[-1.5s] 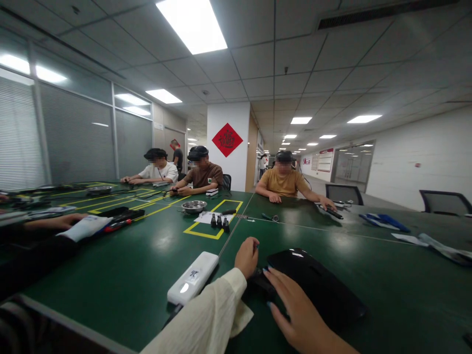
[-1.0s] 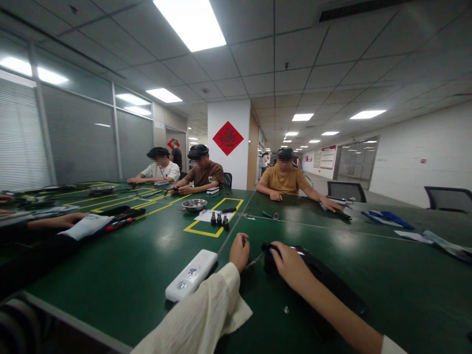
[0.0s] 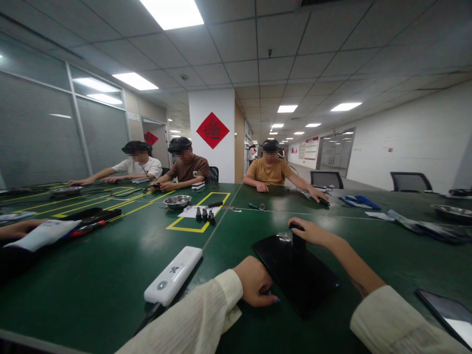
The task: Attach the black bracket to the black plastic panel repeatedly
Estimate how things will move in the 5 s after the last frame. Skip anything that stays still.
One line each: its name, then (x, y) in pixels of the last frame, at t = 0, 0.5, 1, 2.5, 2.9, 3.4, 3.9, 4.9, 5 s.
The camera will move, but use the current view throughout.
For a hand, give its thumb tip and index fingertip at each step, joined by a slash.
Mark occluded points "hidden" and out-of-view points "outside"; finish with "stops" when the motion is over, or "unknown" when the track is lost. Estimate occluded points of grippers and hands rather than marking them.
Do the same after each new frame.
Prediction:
black plastic panel: (295, 269) (295, 269) (287, 260) (270, 255) stops
black bracket: (298, 242) (295, 248) (296, 241) (291, 256) stops
left hand: (273, 303)/(260, 294) (275, 305)/(262, 296) (261, 267)/(256, 275) (259, 239)/(259, 246) (256, 239)/(260, 248) (259, 242)/(261, 249) (262, 244)/(263, 254) (261, 243)/(260, 262) (260, 245)/(259, 261)
right hand: (294, 231)/(288, 228) (285, 232)/(285, 238) (293, 226)/(293, 230) (287, 247)/(286, 249) (288, 247)/(286, 249) (287, 246)/(283, 248) stops

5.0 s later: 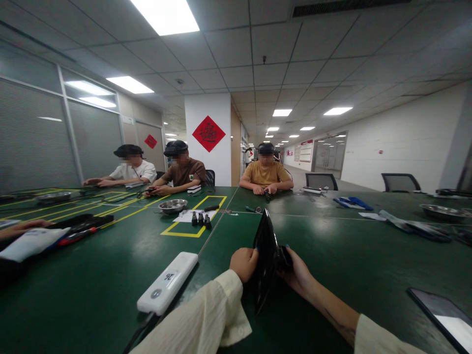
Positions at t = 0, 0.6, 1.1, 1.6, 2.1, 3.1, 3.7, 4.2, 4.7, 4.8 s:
left hand: (257, 248)/(256, 265) (257, 249)/(257, 256) (257, 249)/(258, 256) (260, 248)/(259, 261) (258, 251)/(258, 260) (260, 247)/(260, 257) (260, 246)/(260, 265) (258, 247)/(258, 256) (256, 250)/(257, 251) (257, 249)/(258, 256)

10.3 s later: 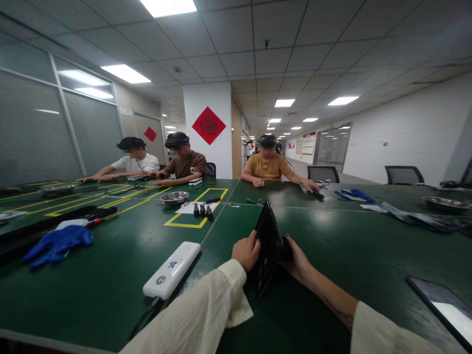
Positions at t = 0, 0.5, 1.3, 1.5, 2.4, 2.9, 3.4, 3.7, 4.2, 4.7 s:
left hand: (258, 241)/(257, 237) (258, 239)/(258, 242) (258, 238)/(259, 248) (259, 238)/(259, 250) (260, 238)/(256, 254) (260, 237)/(256, 255) (259, 237)/(257, 244) stops

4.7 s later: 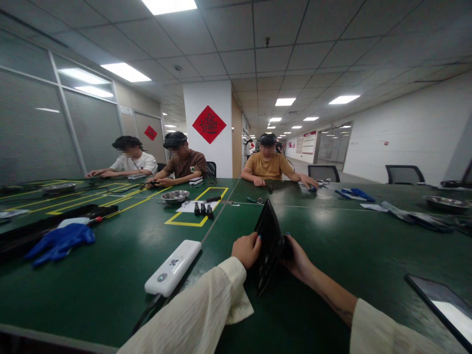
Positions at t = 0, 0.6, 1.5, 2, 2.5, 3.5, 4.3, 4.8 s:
black plastic panel: (268, 245) (262, 247) (260, 251) (260, 252) (251, 260) (259, 258) (251, 256) (276, 257)
black bracket: (287, 247) (280, 241) (284, 240) (282, 236) (265, 238) (268, 237) (259, 233) (275, 236)
left hand: (260, 237)/(258, 245) (259, 238)/(260, 245) (267, 244)/(275, 237) unknown
right hand: (283, 235)/(278, 240) (278, 246)/(280, 230) (278, 243)/(286, 223) (276, 242)/(282, 221) (262, 244)/(264, 221) (267, 242)/(267, 223) (251, 272)/(240, 254) (243, 282)/(246, 275)

